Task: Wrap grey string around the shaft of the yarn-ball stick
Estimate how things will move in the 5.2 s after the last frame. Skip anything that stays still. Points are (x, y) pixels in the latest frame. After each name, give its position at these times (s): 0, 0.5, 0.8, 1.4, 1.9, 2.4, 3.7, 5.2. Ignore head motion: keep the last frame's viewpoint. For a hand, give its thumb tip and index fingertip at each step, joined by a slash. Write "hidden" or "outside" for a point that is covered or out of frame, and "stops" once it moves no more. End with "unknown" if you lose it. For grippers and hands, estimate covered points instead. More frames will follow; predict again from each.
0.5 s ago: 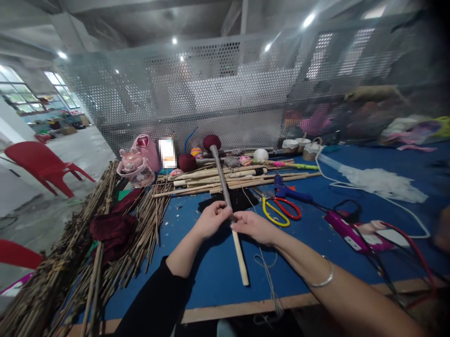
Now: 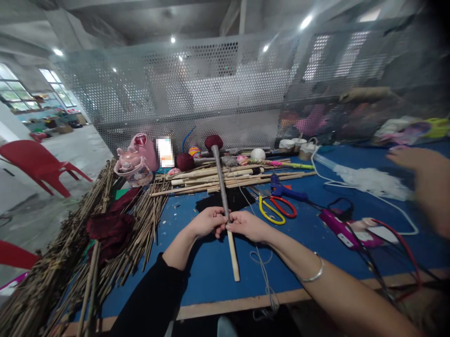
wooden stick with maroon yarn ball: (226, 206) (225, 206) (225, 206) (225, 206) (229, 207) (228, 212) (220, 215) (220, 215)
left hand: (230, 219)/(233, 219) (224, 221)/(230, 218) (224, 216)/(220, 224) (226, 213)/(222, 224) (204, 191)/(207, 199) (228, 204)/(229, 216) (224, 204)/(222, 205) (224, 202)/(222, 199)
right hand: (226, 227)/(221, 230) (224, 228)/(225, 231) (224, 229)/(231, 229) (222, 226)/(226, 227) (230, 221)/(230, 224) (229, 225)/(229, 228) (221, 234)/(228, 237) (221, 235)/(230, 237)

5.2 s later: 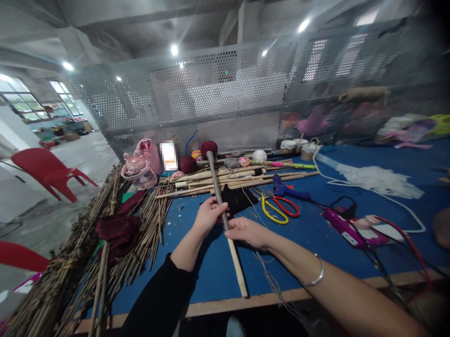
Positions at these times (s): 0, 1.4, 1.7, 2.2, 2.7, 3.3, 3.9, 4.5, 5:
right hand: (225, 234)/(233, 236) (223, 233)/(230, 233) (224, 232)/(231, 235) (227, 230)/(224, 234) (225, 232)/(227, 234) (226, 234)/(230, 233) (226, 230)/(226, 233) stops

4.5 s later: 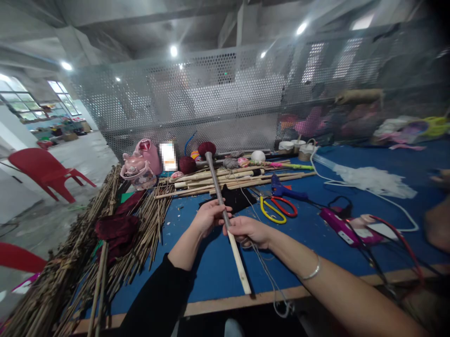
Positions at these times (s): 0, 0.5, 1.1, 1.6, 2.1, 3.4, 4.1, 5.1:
grey string: (270, 278) (268, 274) (266, 273) (261, 268) (262, 270) (265, 272) (270, 269) (267, 266)
right hand: (228, 229)/(227, 234) (226, 227)/(225, 234) (225, 228)/(228, 233) (225, 228)/(226, 232) (224, 227)/(226, 230) (224, 224)/(226, 231) stops

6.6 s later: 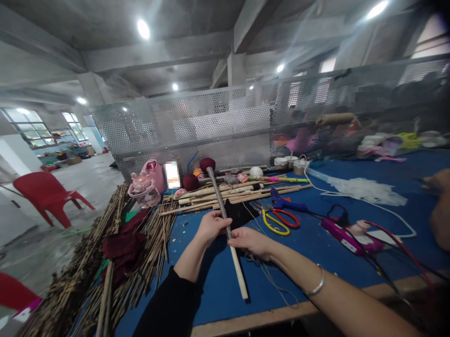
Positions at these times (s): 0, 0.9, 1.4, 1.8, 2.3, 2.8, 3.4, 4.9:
grey string: (271, 279) (258, 277) (255, 273) (253, 268) (254, 265) (253, 261) (251, 263) (252, 270)
left hand: (233, 220)/(228, 215) (230, 218)/(226, 218) (232, 219)/(228, 218) (232, 219)/(229, 216) (230, 219)/(226, 220) (230, 219)/(229, 220) (229, 218)/(227, 215) (218, 180)/(219, 182)
right hand: (230, 242)/(235, 246) (229, 241)/(234, 245) (229, 241)/(235, 244) (228, 243)/(239, 244) (229, 242)/(236, 245) (229, 238)/(235, 246) (228, 241)/(236, 245) (229, 262)/(237, 260)

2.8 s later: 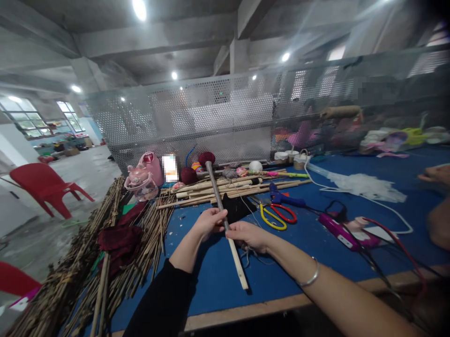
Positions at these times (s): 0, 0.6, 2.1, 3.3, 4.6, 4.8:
grey string: (249, 256) (247, 257) (248, 264) stops
left hand: (227, 213)/(226, 215) (226, 212)/(224, 210) (216, 174)/(217, 175) (221, 190)/(221, 196) (214, 201)/(221, 208) (211, 207)/(213, 209)
right hand: (225, 233)/(231, 240) (225, 236)/(232, 239) (225, 256)/(233, 254) (225, 253)/(232, 253) stops

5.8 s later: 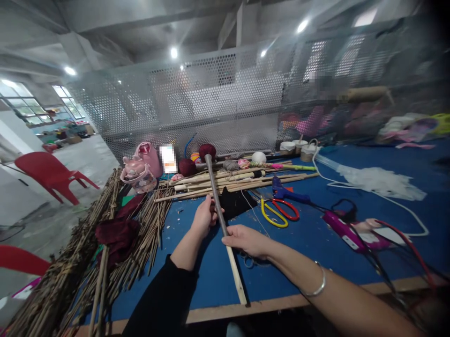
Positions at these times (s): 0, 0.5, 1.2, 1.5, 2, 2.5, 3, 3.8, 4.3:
left hand: (211, 195)/(220, 202) (215, 199)/(223, 203) (217, 209)/(222, 203) (218, 204)/(222, 204) (213, 200)/(224, 205) (221, 206)/(220, 207) (223, 207)/(223, 204) (224, 210)/(225, 203) (222, 206)/(222, 203)
right hand: (220, 241)/(231, 243) (221, 242)/(232, 243) (220, 244)/(231, 245) (220, 243)/(231, 245) (221, 242)/(229, 248) (220, 246)/(230, 247) (221, 247)/(225, 249) (222, 241)/(221, 245) (220, 245)/(229, 244)

